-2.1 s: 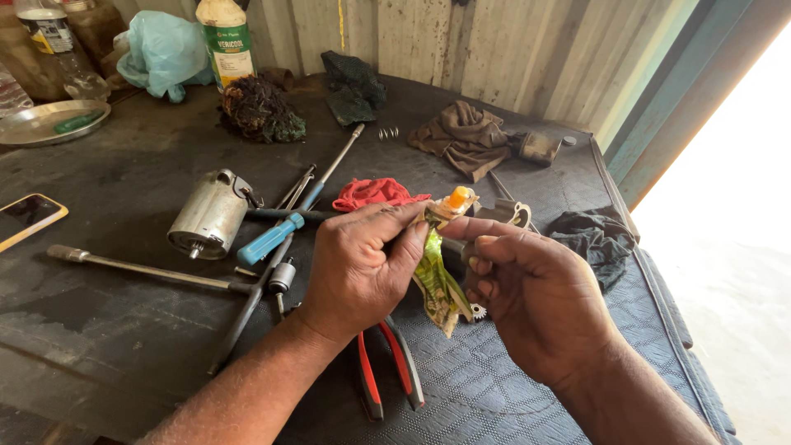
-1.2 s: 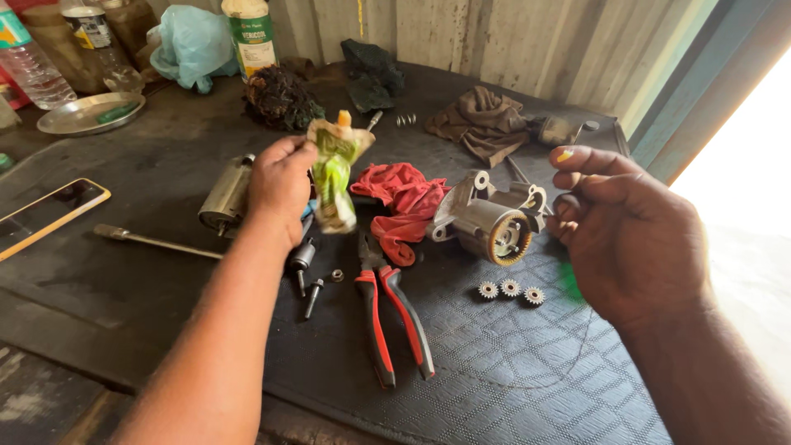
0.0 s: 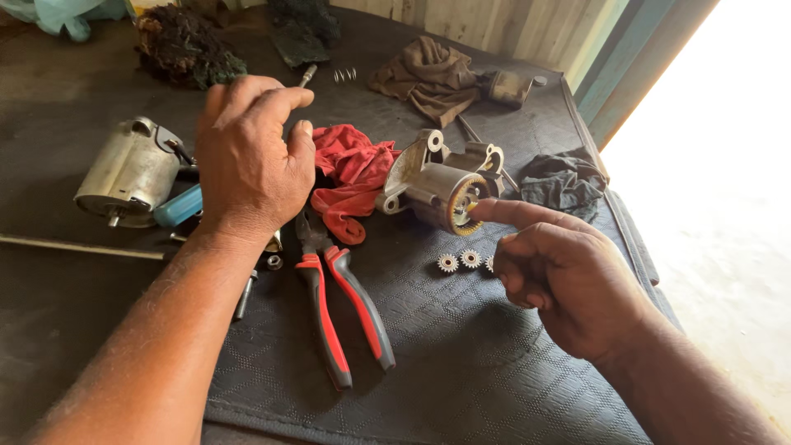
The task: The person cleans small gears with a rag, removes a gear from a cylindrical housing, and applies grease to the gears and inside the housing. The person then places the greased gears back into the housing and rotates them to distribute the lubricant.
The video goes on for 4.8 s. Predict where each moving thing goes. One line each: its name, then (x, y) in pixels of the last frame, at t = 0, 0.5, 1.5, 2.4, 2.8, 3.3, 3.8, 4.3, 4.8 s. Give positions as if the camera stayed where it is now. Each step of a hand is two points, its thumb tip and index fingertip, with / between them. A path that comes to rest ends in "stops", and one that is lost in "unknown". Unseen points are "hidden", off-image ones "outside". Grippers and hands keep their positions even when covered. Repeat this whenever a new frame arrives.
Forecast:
cylindrical metal gear housing: (439, 190) (439, 190) (453, 196) (461, 195) (467, 194) stops
left hand: (303, 124)/(303, 101) (301, 125)/(301, 101) (436, 227)/(466, 159) (446, 236)/(477, 160) stops
right hand: (516, 239)/(481, 214) (509, 239)/(475, 222) (484, 262)/(473, 216) (499, 269)/(483, 209) (497, 265)/(474, 210) (502, 256)/(483, 195) (510, 252)/(478, 181) (519, 250)/(481, 185) (516, 242)/(486, 187)

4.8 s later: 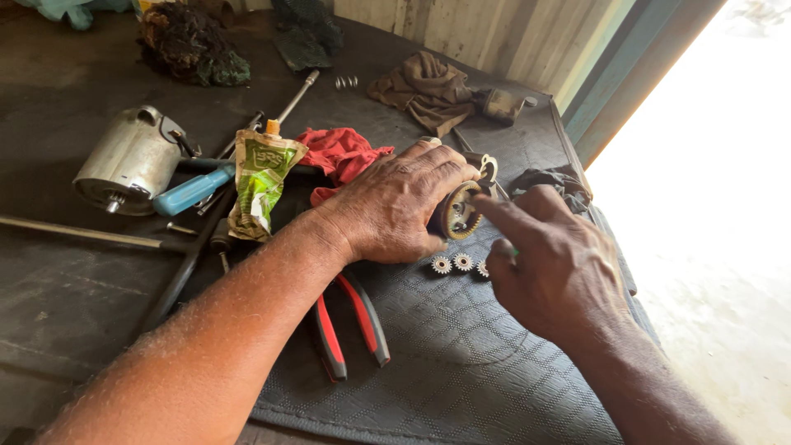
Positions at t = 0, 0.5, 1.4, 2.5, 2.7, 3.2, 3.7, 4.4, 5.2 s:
red rag: (339, 153) (339, 153) (339, 153) (339, 153) (339, 153) (339, 153) (339, 153) (368, 124) (396, 79)
cylindrical metal gear housing: (460, 204) (461, 202) (461, 202) (462, 202) (463, 201) (461, 202) (440, 196) stops
left hand: (443, 241)/(475, 170) (442, 241)/(477, 170) (438, 239)/(476, 170) (443, 238)/(477, 169) (445, 237)/(477, 170) (443, 240)/(475, 170) (366, 112)/(383, 64) (344, 121)/(341, 114) (424, 104)/(394, 52)
right hand: (504, 249)/(478, 196) (472, 263)/(465, 213) (482, 251)/(461, 226) (497, 256)/(475, 215) (498, 261)/(473, 219) (490, 253)/(479, 195) (523, 221)/(546, 165) (543, 206)/(589, 146) (413, 98)/(368, 90)

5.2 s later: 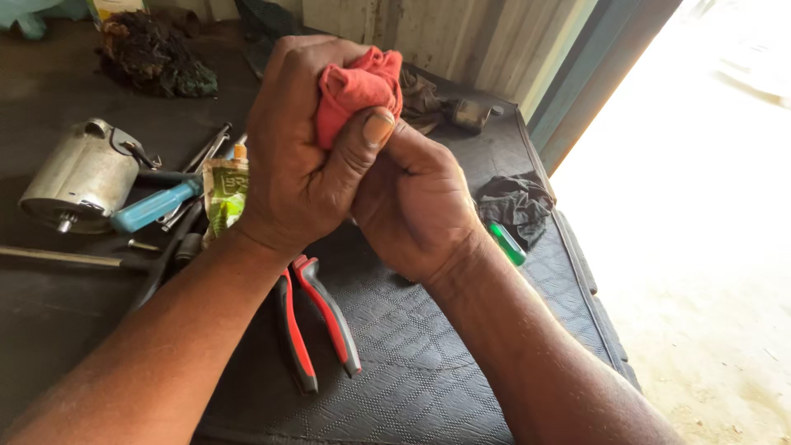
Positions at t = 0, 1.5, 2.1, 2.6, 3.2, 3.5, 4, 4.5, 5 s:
red rag: (358, 94) (268, 148) stops
small metal gear: hidden (449, 272) (455, 226) (438, 231) stops
left hand: (388, 118)/(358, 66) (351, 155)/(374, 114) (374, 174)/(389, 143) (373, 173)/(394, 141) (373, 173)/(395, 140) (374, 175)/(395, 141) (373, 173)/(394, 140) (373, 174)/(394, 140) (378, 180)/(395, 140)
right hand: (380, 110)/(336, 102) (448, 279)/(457, 249) (455, 245)/(463, 226) (440, 248)/(448, 221) (435, 246)/(447, 216) (457, 253)/(459, 231) (452, 259)/(452, 235) (448, 265)/(449, 227) (446, 263)/(444, 222)

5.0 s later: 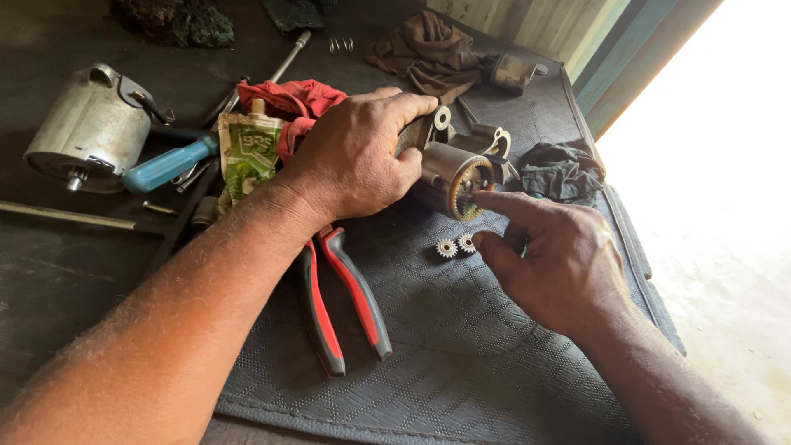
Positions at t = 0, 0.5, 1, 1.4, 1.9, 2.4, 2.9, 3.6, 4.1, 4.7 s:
small metal gear: (467, 242) (467, 242) (477, 249) (483, 236) (475, 190) (467, 189) stops
left hand: (406, 147)/(426, 102) (396, 188)/(412, 96) (398, 193)/(411, 143) (398, 190)/(398, 159) (400, 190)/(395, 155) stops
right hand: (477, 240)/(476, 195) (463, 263)/(466, 232) (464, 263)/(474, 240) (469, 242)/(484, 226) (474, 202)/(486, 181) (465, 200)/(481, 186) (486, 204)/(492, 185) (471, 201)/(481, 183) (461, 196)/(473, 172) (438, 261)/(445, 246)

